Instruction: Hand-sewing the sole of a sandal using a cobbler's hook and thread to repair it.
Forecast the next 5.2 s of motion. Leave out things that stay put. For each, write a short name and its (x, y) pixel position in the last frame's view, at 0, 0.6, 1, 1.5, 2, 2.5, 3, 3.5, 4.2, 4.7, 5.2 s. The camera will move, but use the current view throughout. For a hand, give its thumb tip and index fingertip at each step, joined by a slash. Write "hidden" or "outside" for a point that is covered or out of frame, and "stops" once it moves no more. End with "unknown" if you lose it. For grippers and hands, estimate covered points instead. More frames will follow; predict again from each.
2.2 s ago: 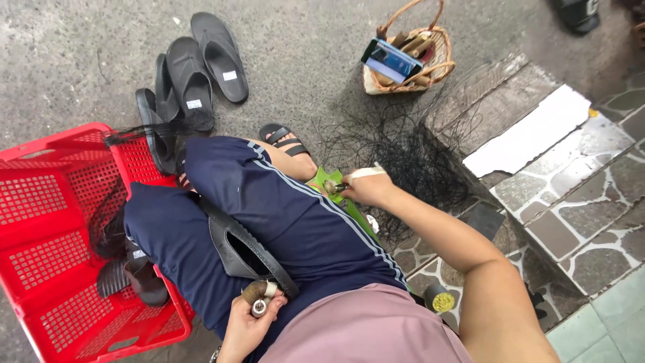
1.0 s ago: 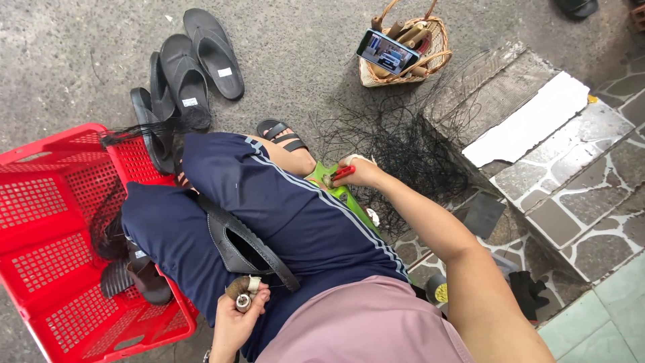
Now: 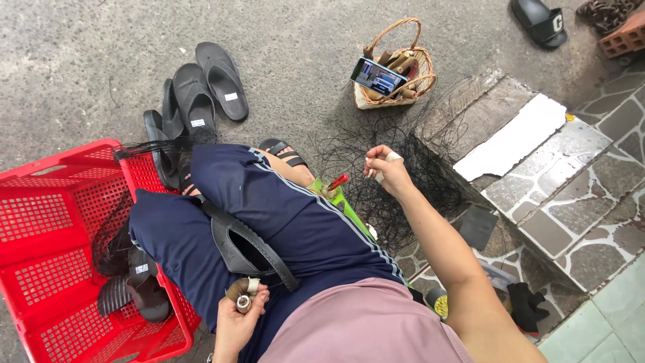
wooden-handled cobbler's hook: (243, 302) (244, 304) (244, 304) (243, 303) (244, 303) (245, 302) (244, 303) (244, 325) (303, 244) (289, 247) (312, 252)
left hand: (265, 293)/(264, 289) (265, 294)/(264, 290) (265, 294)/(264, 290) (265, 294)/(264, 289) (265, 293)/(265, 288) (265, 293)/(265, 288) (263, 291)/(262, 286) (268, 306)/(264, 309) (178, 331)/(168, 325) (278, 302)/(254, 276) (287, 280)/(273, 260)
right hand: (367, 163)/(371, 157) (368, 161)/(372, 157) (370, 162)/(370, 158) (368, 158)/(368, 152) (368, 156)/(367, 148) (370, 158)/(370, 153) (352, 171)/(348, 169) (254, 342)/(231, 328) (299, 250)/(289, 241) (281, 265)/(271, 239) (311, 262)/(287, 257)

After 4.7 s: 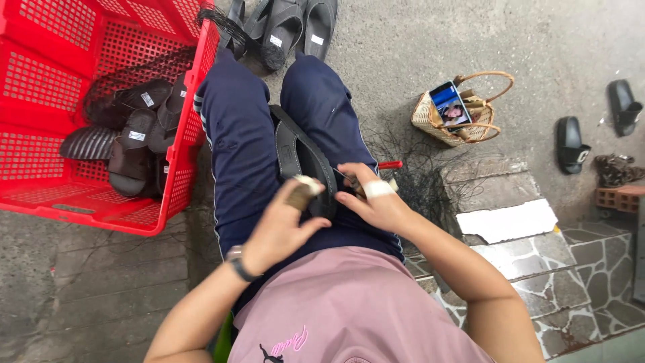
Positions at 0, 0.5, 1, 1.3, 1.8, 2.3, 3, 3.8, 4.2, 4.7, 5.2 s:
black flip-flop sandal: (302, 161) (306, 159) (308, 156) (308, 151) (309, 153) (311, 160) (315, 166) stops
wooden-handled cobbler's hook: (353, 185) (370, 200) (366, 198) (358, 200) (346, 203) (338, 203) (364, 209) (335, 218) (337, 215) (339, 212) (348, 201)
left hand: (330, 221)/(323, 187) (338, 210)/(336, 186) (343, 201)/(337, 186) (342, 206)/(336, 190) (337, 209)/(323, 210) (322, 201)/(323, 189) (334, 216)/(326, 182) (313, 236)/(308, 194) (168, 173)/(148, 180) (316, 201)/(320, 220) (268, 179)/(252, 170)
right hand: (337, 195)/(338, 169) (361, 209)/(345, 193) (371, 201)/(350, 189) (357, 211)/(347, 202) (358, 206)/(352, 204) (342, 212)/(341, 198) (347, 217)/(344, 212) (325, 220)/(314, 213) (550, 176)/(537, 169) (340, 199)/(322, 191) (356, 208)/(347, 198)

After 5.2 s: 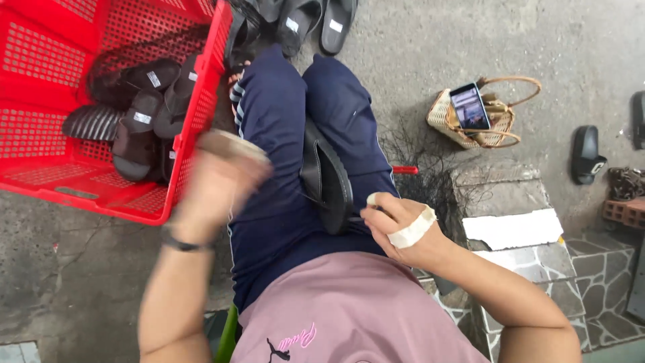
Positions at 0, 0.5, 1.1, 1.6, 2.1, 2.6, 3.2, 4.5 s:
black flip-flop sandal: (328, 176) (327, 168) (326, 166) (325, 160) (330, 160) (334, 167) (329, 174) (329, 174)
wooden-handled cobbler's hook: (363, 217) (373, 210) (375, 209) hidden hidden hidden (379, 229) (364, 215)
left hand: (282, 188)/(265, 176) (349, 223)/(345, 195) (354, 218)/(344, 199) (349, 221)/(339, 200) (350, 233)/(338, 229) (359, 224)/(352, 211) (324, 230)/(329, 206) (327, 210)/(315, 207)
right hand: (370, 225)/(362, 214) (376, 222)/(359, 207) (374, 221)/(360, 208) (358, 220)/(351, 212) (361, 225)/(357, 207) (382, 227)/(363, 207) (354, 242)/(357, 222) (360, 223)/(351, 198)

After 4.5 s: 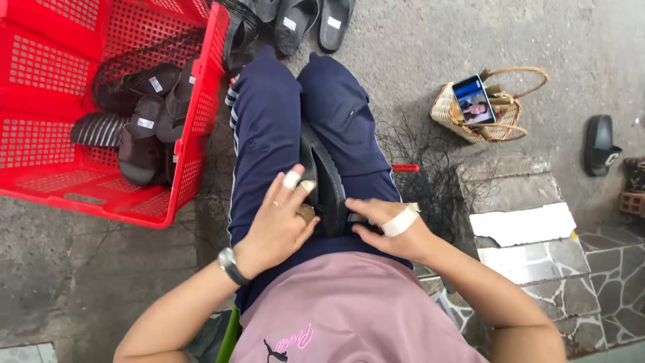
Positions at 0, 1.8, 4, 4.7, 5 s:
black flip-flop sandal: (322, 178) (316, 165) (317, 175) stops
wooden-handled cobbler's hook: (359, 219) (343, 210) (375, 206) (352, 207) (362, 202)
left hand: (320, 216)/(309, 213) (325, 217)/(327, 213) (298, 201)/(292, 188) (266, 176)/(253, 176) (313, 207)/(310, 181)
right hand: (355, 227)/(345, 202) (354, 222)/(348, 208) (362, 212)/(361, 181) (359, 211)/(350, 202) (363, 212)/(346, 204)

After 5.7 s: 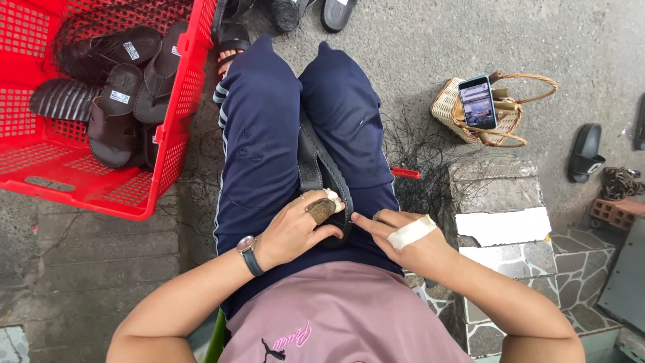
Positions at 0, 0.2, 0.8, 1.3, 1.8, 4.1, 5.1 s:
black flip-flop sandal: (324, 175) (324, 176) (321, 170) (318, 178) (320, 214) stops
wooden-handled cobbler's hook: (375, 217) (375, 217) (350, 224) (355, 241) (361, 262) (503, 88) (387, 223)
dark gray sandpaper sheets: hidden hidden hidden hidden hidden (184, 325) (168, 180)
left hand: (346, 231)/(338, 206) (346, 231)/(338, 207) (345, 250)/(335, 234) (352, 240)/(352, 224) (336, 266)/(333, 233) (171, 317)/(182, 342) (148, 215)/(137, 204)
right hand: (374, 229)/(354, 219) (374, 229)/(354, 219) (357, 236)/(356, 227) (398, 252)/(377, 234) (346, 264)/(336, 263) (482, 74)/(476, 73) (349, 234)/(365, 183)

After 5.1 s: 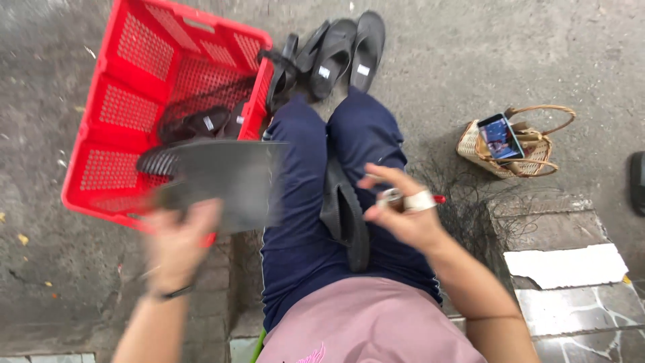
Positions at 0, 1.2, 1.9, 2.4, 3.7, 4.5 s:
wooden-handled cobbler's hook: (393, 201) (416, 152) (408, 153) (392, 185) (401, 157) (398, 152)
dark gray sandpaper sheets: (228, 186) (370, 138) (358, 147) (358, 145) (366, 148) (357, 139)
left hand: (212, 210)/(205, 203) (365, 161)/(339, 127) (363, 151)/(324, 104) (360, 156)/(334, 116) (361, 148)/(357, 116) (374, 167)/(363, 128)
right hand: (363, 213)/(371, 168) (395, 155)/(411, 119) (384, 158)/(394, 143) (395, 174)/(381, 171) (405, 158)/(386, 150) (401, 168)/(394, 148)

